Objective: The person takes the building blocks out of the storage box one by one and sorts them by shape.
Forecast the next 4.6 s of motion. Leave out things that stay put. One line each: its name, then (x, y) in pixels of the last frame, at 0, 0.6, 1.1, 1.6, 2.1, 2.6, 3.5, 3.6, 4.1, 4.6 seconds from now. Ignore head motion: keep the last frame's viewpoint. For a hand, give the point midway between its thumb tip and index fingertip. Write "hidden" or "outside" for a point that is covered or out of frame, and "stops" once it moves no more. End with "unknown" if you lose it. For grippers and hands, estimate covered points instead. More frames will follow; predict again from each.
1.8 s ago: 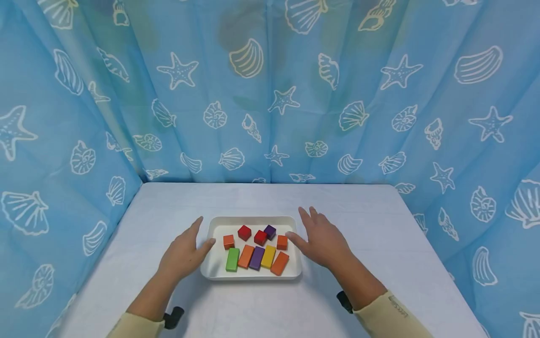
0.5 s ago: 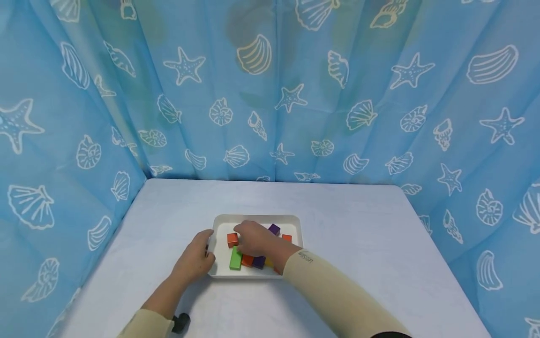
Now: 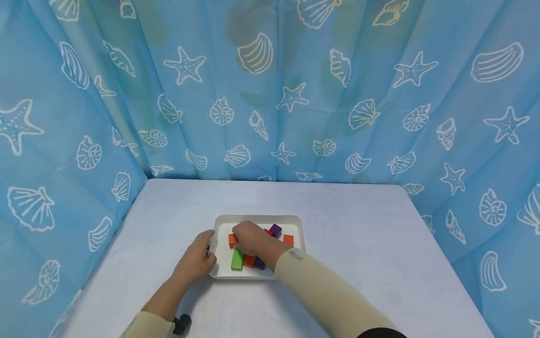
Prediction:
orange cube block: (233, 240) (241, 231) (265, 224) (288, 217) (309, 219) (313, 228) (316, 232) stops
right hand: (240, 240) (247, 232) (269, 224) (290, 218) (312, 220) (317, 228) (318, 227) (317, 223) (296, 219) (280, 221)

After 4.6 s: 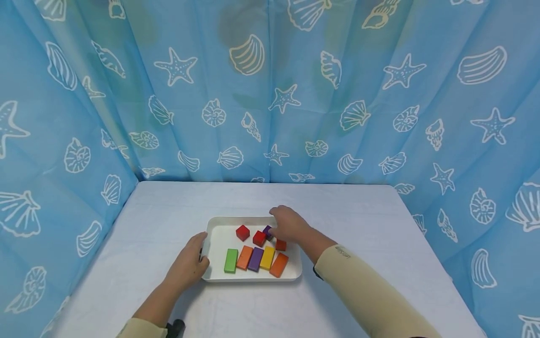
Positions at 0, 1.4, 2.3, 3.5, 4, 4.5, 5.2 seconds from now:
red cube block: (243, 232) (241, 232) (256, 222) (303, 214) (324, 226) (325, 233) (324, 233)
right hand: (274, 222) (249, 232) (263, 223) (308, 216) (329, 227) (329, 234) (329, 233)

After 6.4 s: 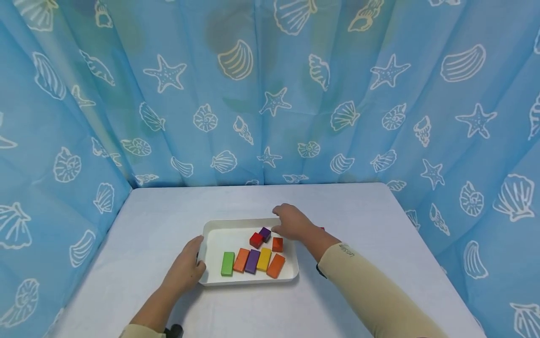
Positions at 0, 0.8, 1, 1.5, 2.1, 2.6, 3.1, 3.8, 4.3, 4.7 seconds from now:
purple cube block: hidden (263, 233) (263, 233) (262, 232) (292, 218) (320, 220) (335, 231) stops
right hand: (277, 221) (268, 234) (268, 234) (270, 232) (297, 220) (324, 221) (338, 231) (335, 226) (313, 222) (287, 223)

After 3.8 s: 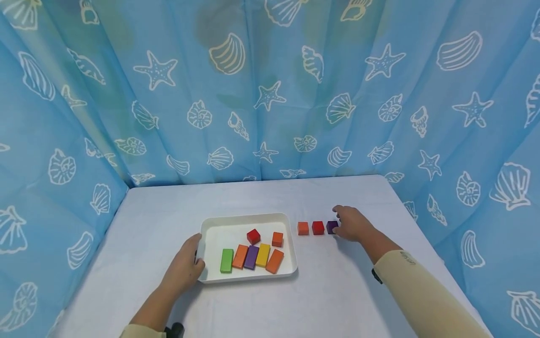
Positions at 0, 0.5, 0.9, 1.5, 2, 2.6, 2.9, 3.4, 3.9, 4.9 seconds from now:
red cube block: (254, 236) (254, 236) (254, 236) (254, 236) (253, 237) (264, 226) (282, 218) (316, 215) (342, 218) (347, 227)
right hand: (333, 220) (310, 217) (285, 219) (259, 233) (259, 237) (271, 228) (286, 221) (318, 216) (343, 220) (350, 227)

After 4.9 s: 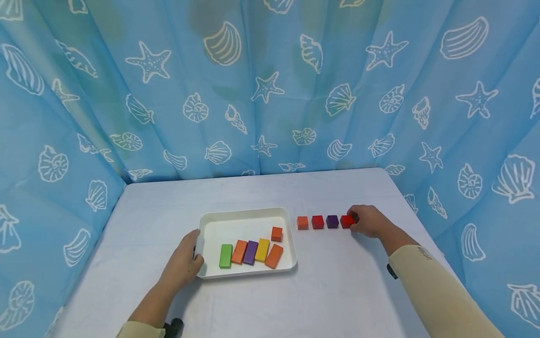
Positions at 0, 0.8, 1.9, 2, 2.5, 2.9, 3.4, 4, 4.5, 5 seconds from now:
orange cube block: (277, 234) (277, 234) (276, 235) (275, 235) (275, 235) (275, 235) (276, 235) (276, 235) (277, 230) (290, 221)
right hand: (350, 222) (315, 212) (279, 234) (279, 234) (279, 235) (279, 234) (280, 233) (280, 234) (282, 230) (296, 221)

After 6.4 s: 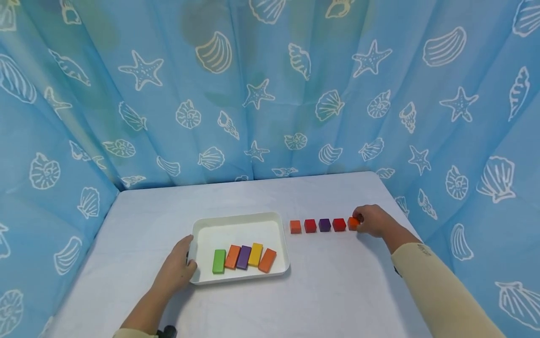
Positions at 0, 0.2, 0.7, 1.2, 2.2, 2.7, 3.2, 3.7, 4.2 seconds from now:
green rectangular block: (219, 261) (219, 261) (219, 261) (219, 261) (219, 261) (217, 259) (218, 257) (219, 252) (236, 240)
right hand: (355, 223) (355, 223) (351, 216) (291, 217) (226, 254) (227, 260) (227, 258) (227, 251) (240, 239)

